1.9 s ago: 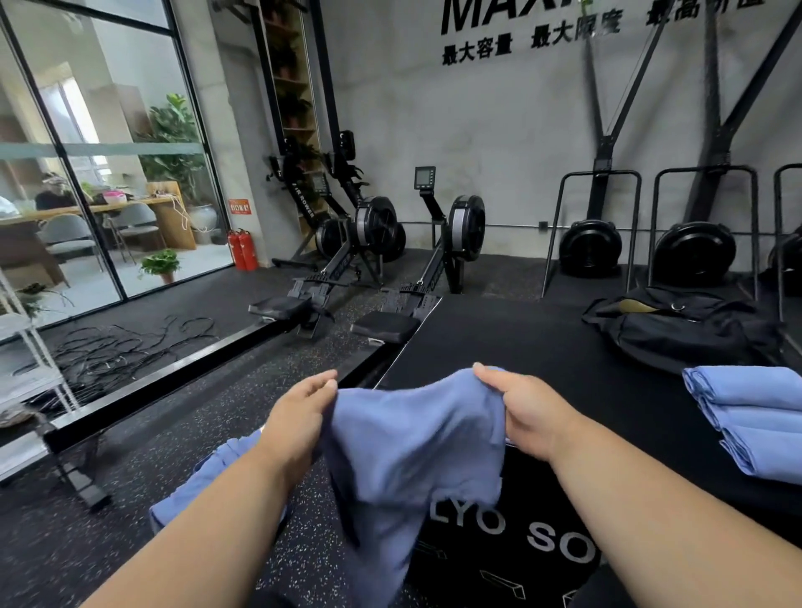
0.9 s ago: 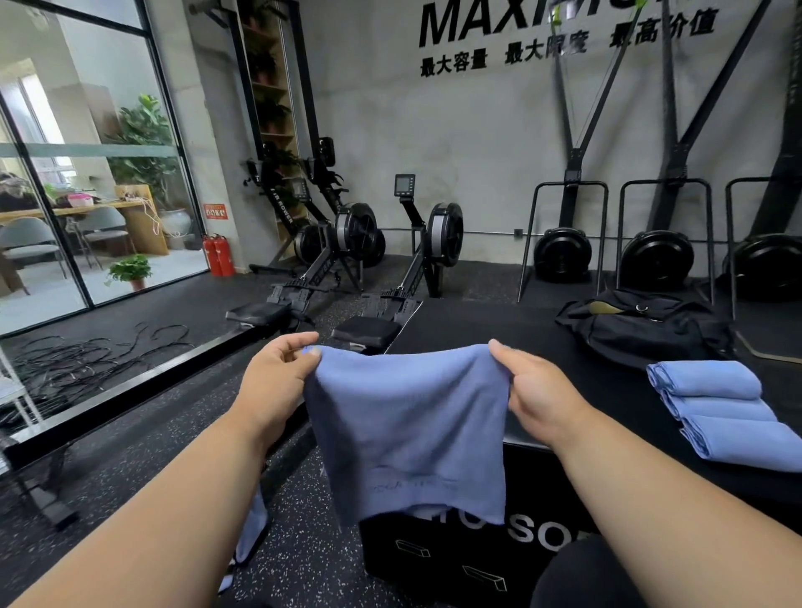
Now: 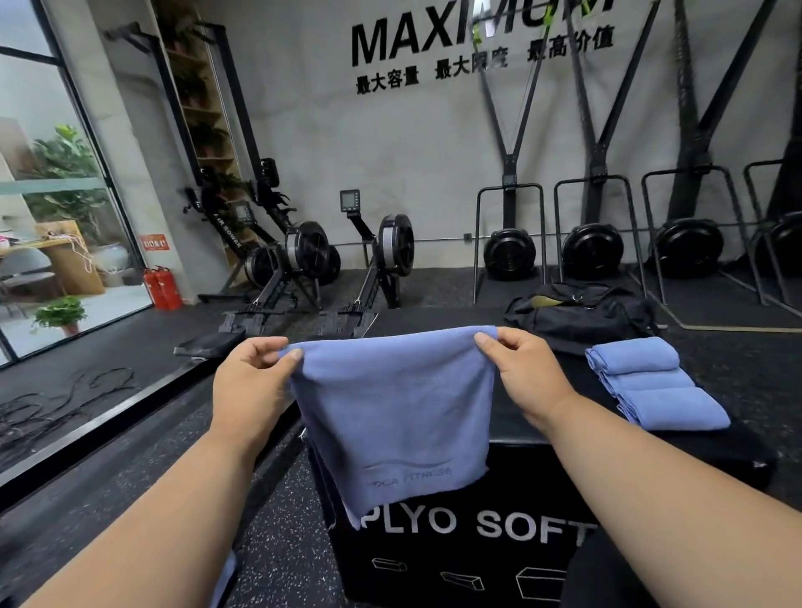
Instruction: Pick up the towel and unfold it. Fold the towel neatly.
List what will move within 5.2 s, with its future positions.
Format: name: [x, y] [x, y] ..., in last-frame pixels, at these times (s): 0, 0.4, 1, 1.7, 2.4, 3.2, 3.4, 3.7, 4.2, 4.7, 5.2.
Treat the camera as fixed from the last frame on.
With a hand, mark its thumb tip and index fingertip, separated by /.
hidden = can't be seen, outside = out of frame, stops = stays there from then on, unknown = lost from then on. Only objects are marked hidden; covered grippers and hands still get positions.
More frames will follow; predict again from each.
light blue towel: [399, 416] [424, 419] [465, 377] [469, 400] [472, 397] [474, 394] [475, 396] [474, 397] [466, 398] [472, 388] [466, 397]
left hand: [298, 352]/[289, 342] [332, 357]/[323, 350] [386, 304]/[374, 299] [422, 403]/[412, 391] [411, 423]/[404, 440] [400, 422]/[398, 435] [407, 428]/[395, 436] [409, 433]/[396, 443] [405, 427]/[396, 414] [453, 425]/[442, 409] [425, 431]/[420, 411]
right hand: [479, 335]/[470, 340] [503, 341]/[496, 340] [530, 299]/[530, 307] [510, 413]/[516, 389] [518, 446]/[528, 417] [538, 434]/[528, 439] [543, 448]/[531, 442] [546, 441]/[532, 437] [524, 430]/[511, 425] [466, 417]/[463, 419] [439, 423]/[439, 425]

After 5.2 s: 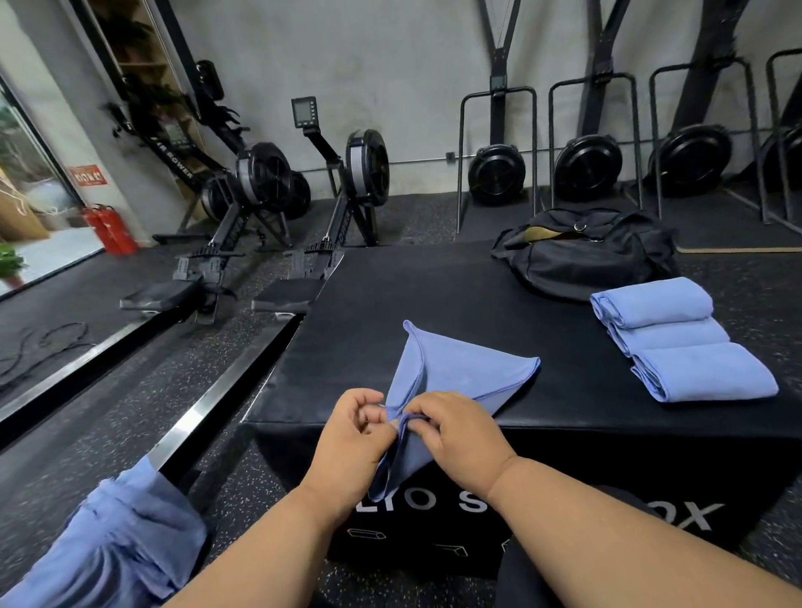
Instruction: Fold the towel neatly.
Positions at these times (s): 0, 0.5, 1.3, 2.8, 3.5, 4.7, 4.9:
light blue towel: [445, 380] [443, 380] [444, 376] [345, 405] [328, 408] [479, 388] [478, 364]
left hand: [390, 428]/[383, 402] [405, 436]/[391, 404] [391, 430]/[381, 406] [254, 414]/[247, 396] [260, 410]/[246, 407] [391, 364]/[388, 350] [397, 333]/[385, 323]
right hand: [409, 417]/[409, 418] [409, 419]/[408, 420] [406, 424]/[410, 423] [429, 346]/[426, 352] [387, 340]/[393, 349] [572, 329]/[573, 312] [564, 307]/[576, 278]

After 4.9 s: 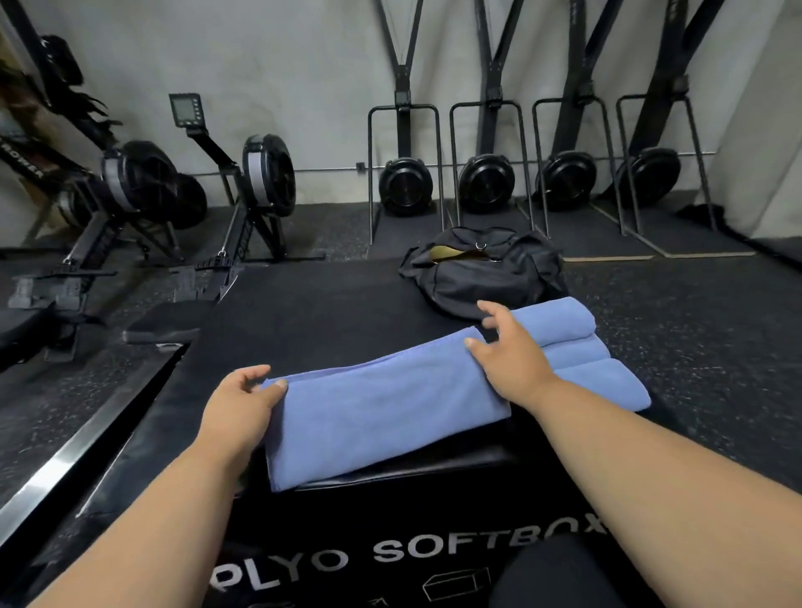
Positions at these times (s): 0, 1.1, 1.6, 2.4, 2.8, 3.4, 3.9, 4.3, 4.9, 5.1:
light blue towel: [382, 407] [371, 420] [360, 427] [359, 405] [366, 407] [361, 415] [368, 411] stops
left hand: [287, 380]/[273, 368] [292, 433]/[267, 406] [282, 447]/[269, 391] [315, 493]/[321, 439] [321, 479]/[324, 437] [332, 516]/[335, 476] [329, 447]/[343, 459] [323, 432]/[305, 462] [329, 433]/[301, 456] [331, 434]/[302, 457]
right hand: [467, 339]/[476, 307] [422, 418]/[447, 378] [445, 406]/[446, 401] [377, 434]/[368, 402] [368, 512]/[361, 431] [398, 468]/[375, 466] [411, 437]/[410, 448] [409, 416]/[407, 410] [408, 422]/[414, 429] [407, 426]/[407, 403]

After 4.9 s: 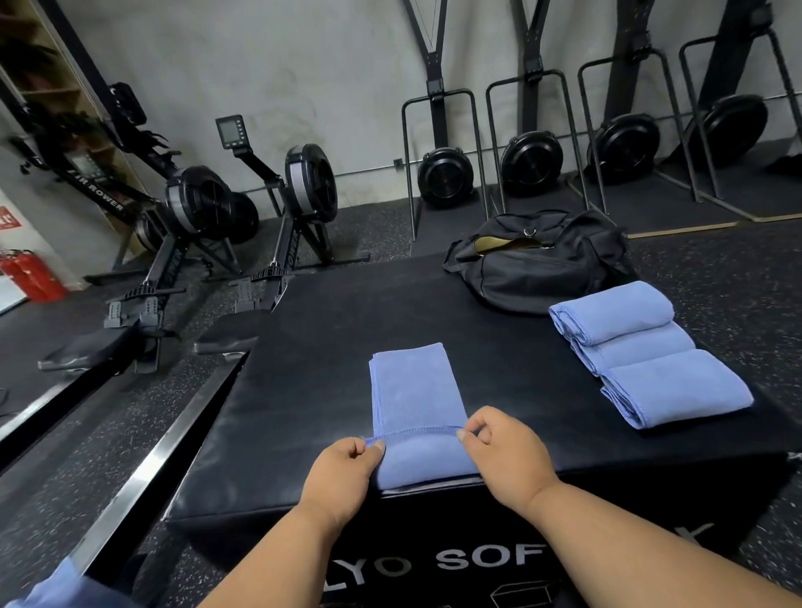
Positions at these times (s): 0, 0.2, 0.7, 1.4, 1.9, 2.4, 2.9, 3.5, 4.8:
light blue towel: [419, 416] [419, 417] [421, 418] [421, 415] [422, 448] [422, 445] [424, 439] [416, 452] [607, 364]
left hand: [382, 442]/[356, 466] [384, 443]/[357, 466] [385, 452]/[375, 439] [391, 472]/[407, 467] [379, 450]/[383, 463] [386, 461]/[392, 456] [389, 484]/[405, 465] [368, 433]/[372, 450] [509, 396]/[493, 386]
right hand: [463, 429]/[470, 436] [462, 433]/[460, 409] [467, 442]/[455, 429] [466, 473]/[448, 436] [473, 444]/[473, 445] [473, 451]/[457, 436] [479, 474]/[457, 434] [457, 426]/[485, 454] [650, 333]/[651, 313]

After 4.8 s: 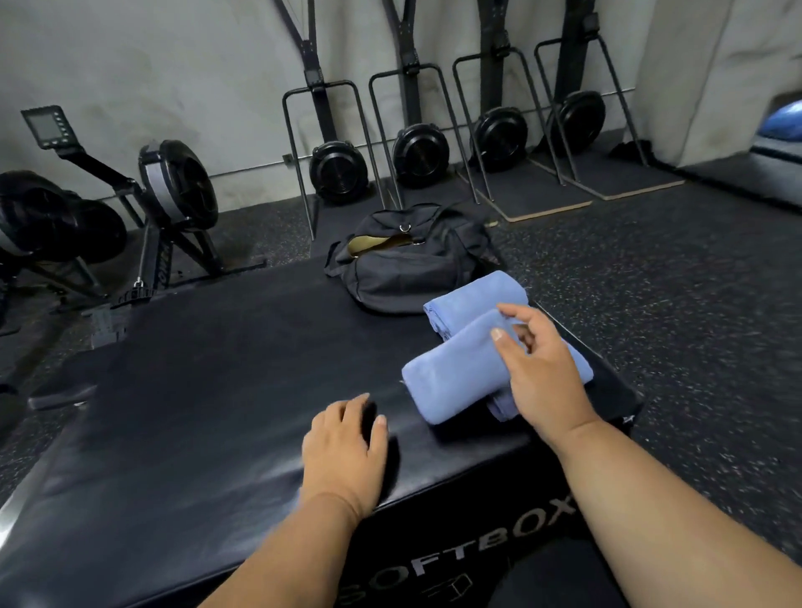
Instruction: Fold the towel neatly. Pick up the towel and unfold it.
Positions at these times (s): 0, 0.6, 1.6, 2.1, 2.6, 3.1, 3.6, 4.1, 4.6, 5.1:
light blue towel: [464, 366] [494, 335] [503, 339] stops
left hand: [374, 415]/[366, 403] [382, 419]/[370, 408] [381, 418]/[369, 408] [370, 434]/[360, 405] [164, 600]/[184, 568] outside outside outside outside outside
right hand: [495, 330]/[494, 310] [525, 294]/[519, 295] [414, 395]/[419, 347] [390, 427]/[384, 398] [215, 564]/[212, 514] outside outside outside outside outside

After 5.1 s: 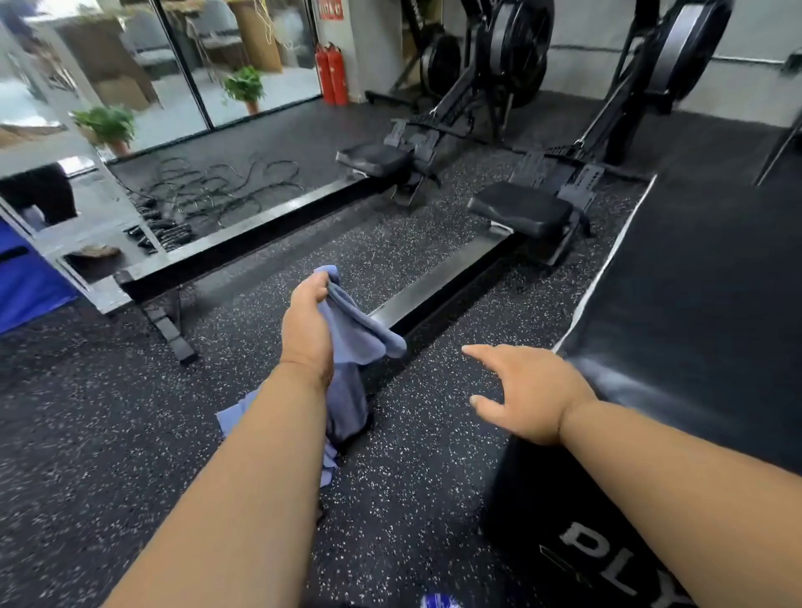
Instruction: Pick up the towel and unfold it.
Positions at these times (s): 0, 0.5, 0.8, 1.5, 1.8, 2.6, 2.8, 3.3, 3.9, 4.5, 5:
light blue towel: [351, 351] [474, 448] [693, 599] outside outside outside outside outside outside outside outside
left hand: [329, 281]/[346, 274] [437, 390]/[536, 357] unknown
right hand: [470, 396]/[463, 343] [574, 489]/[604, 378] outside unknown

